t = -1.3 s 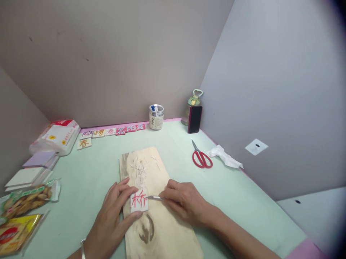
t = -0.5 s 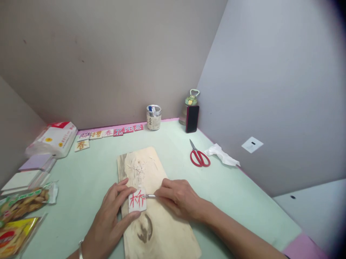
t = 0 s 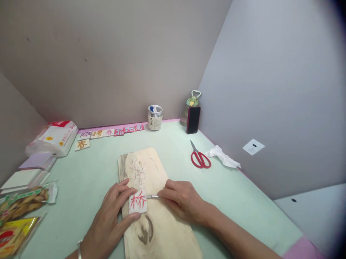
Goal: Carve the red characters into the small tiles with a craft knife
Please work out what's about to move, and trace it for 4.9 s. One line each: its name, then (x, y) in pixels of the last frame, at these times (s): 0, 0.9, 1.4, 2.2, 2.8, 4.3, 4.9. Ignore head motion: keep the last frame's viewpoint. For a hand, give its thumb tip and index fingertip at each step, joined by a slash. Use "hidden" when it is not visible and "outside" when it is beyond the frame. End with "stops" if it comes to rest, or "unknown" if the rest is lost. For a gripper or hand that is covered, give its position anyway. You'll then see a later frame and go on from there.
left hand: (134, 207)/(137, 191) (132, 208)/(147, 200) (135, 209)/(136, 190) (136, 209)/(136, 195) (136, 209)/(136, 197) (135, 209)/(135, 188) (134, 207)/(134, 187)
right hand: (164, 197)/(158, 197) (164, 195)/(160, 196) (165, 195)/(161, 195) (157, 201)/(148, 198) (158, 200)/(149, 195) (166, 195)/(156, 191) (168, 198)/(161, 198)

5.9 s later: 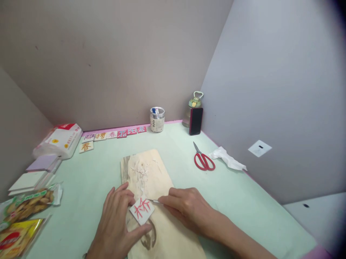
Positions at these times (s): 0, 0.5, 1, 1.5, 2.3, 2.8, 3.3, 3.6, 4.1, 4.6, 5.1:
small white tile with red 桥 character: (142, 210) (142, 210) (141, 208) (142, 207) (141, 206) (141, 206) (144, 210) (147, 215) (149, 216) (132, 197) (147, 213)
silver craft knife: (158, 201) (155, 201) (156, 201) (156, 200) (154, 198) (151, 196) (164, 189) (162, 190) (166, 192) (165, 191) (167, 199)
left hand: (145, 220)/(135, 207) (145, 218)/(136, 206) (141, 214)/(137, 200) (142, 217)/(138, 200) (141, 216)/(137, 199) (142, 214)/(137, 199) (141, 217)/(140, 202) (141, 218)/(144, 208) (144, 220)/(146, 207) (131, 205)/(121, 193) (144, 222)/(143, 202)
right hand: (167, 204)/(160, 204) (165, 207)/(166, 212) (167, 206)/(162, 207) (167, 206)/(167, 214) (162, 201)/(161, 207) (159, 201)/(157, 206) (160, 196)/(157, 190) (155, 206)/(156, 209) (156, 217)/(161, 214) (163, 209)/(164, 194) (173, 202)/(163, 200)

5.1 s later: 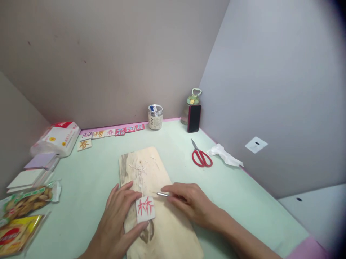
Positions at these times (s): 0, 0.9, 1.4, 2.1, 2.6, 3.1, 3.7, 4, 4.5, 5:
silver craft knife: (165, 194) (160, 200) (160, 195) (165, 202) (160, 203) (163, 192) (162, 202) (160, 205) (158, 203) (167, 202)
left hand: (142, 217)/(141, 198) (143, 218)/(141, 200) (144, 218)/(142, 201) (145, 220)/(142, 202) (145, 220)/(142, 202) (145, 219)/(141, 204) stops
right hand: (170, 197)/(161, 195) (170, 201)/(161, 203) (171, 200)/(162, 200) (171, 202)/(162, 205) (171, 207)/(164, 210) (172, 198)/(166, 200) (170, 203)/(163, 207) (171, 209)/(165, 213) (168, 209)/(162, 209) (173, 204)/(164, 204)

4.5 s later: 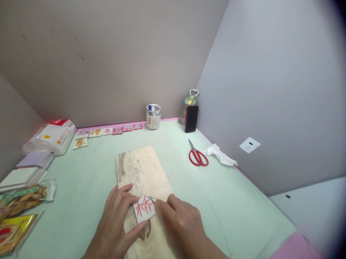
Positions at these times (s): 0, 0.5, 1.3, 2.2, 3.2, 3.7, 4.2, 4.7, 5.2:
small white tile with red 桥 character: (144, 209) (144, 209) (143, 208) (144, 208) (143, 213) (136, 201) (138, 205) stops
silver craft knife: (155, 201) (163, 199) (157, 192) (160, 191) (158, 185) (159, 177) (164, 202) (161, 208) (160, 206)
left hand: (142, 218)/(138, 203) (142, 218)/(138, 204) (141, 217)/(138, 203) (142, 217)/(140, 201) (142, 217)/(140, 199) (135, 211)/(132, 192) (140, 215)/(137, 194) (139, 211)/(137, 193) (140, 210)/(138, 192)
right hand: (165, 207)/(159, 207) (170, 202)/(161, 201) (166, 197)/(160, 199) (164, 194)/(157, 193) (147, 197)/(149, 205) (155, 186)/(148, 192) (174, 208)/(162, 201) (173, 213)/(161, 210) (170, 213)/(162, 212)

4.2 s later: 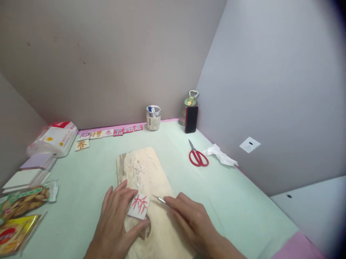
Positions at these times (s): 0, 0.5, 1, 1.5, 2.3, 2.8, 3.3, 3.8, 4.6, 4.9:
left hand: (141, 215)/(137, 195) (140, 212)/(138, 194) (141, 211)/(139, 192) (141, 210)/(139, 193) (141, 213)/(140, 195) (141, 212)/(140, 195) (141, 213)/(140, 196) (135, 211)/(140, 192) (138, 210)/(139, 193) (137, 210)/(139, 192)
right hand: (174, 208)/(163, 201) (173, 213)/(162, 210) (171, 213)/(162, 212) (171, 208)/(162, 206) (174, 214)/(163, 212) (173, 213)/(163, 210) (174, 213)/(163, 209) (173, 209)/(164, 208) (169, 206)/(160, 205) (168, 206)/(158, 204)

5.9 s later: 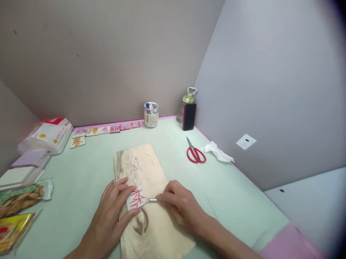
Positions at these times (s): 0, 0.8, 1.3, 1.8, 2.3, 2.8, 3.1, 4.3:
small white tile with red 桥 character: (136, 197) (136, 198) (136, 199) (137, 199) (135, 199) (137, 202) (135, 200) (139, 205)
silver craft knife: (155, 200) (155, 199) (157, 199) (156, 194) (157, 198) (159, 182) (161, 180) (160, 213)
left hand: (135, 206)/(137, 189) (135, 206)/(137, 189) (135, 206)/(137, 189) (135, 206)/(137, 190) (135, 206)/(136, 190) (136, 209)/(136, 190) (129, 204)/(128, 184) (138, 212)/(139, 194)
right hand: (164, 201)/(155, 200) (165, 201)/(156, 200) (166, 200)/(157, 200) (167, 204)/(149, 196) (158, 207)/(145, 203) (169, 188)/(155, 180) (165, 182)/(158, 180) (171, 216)/(161, 214)

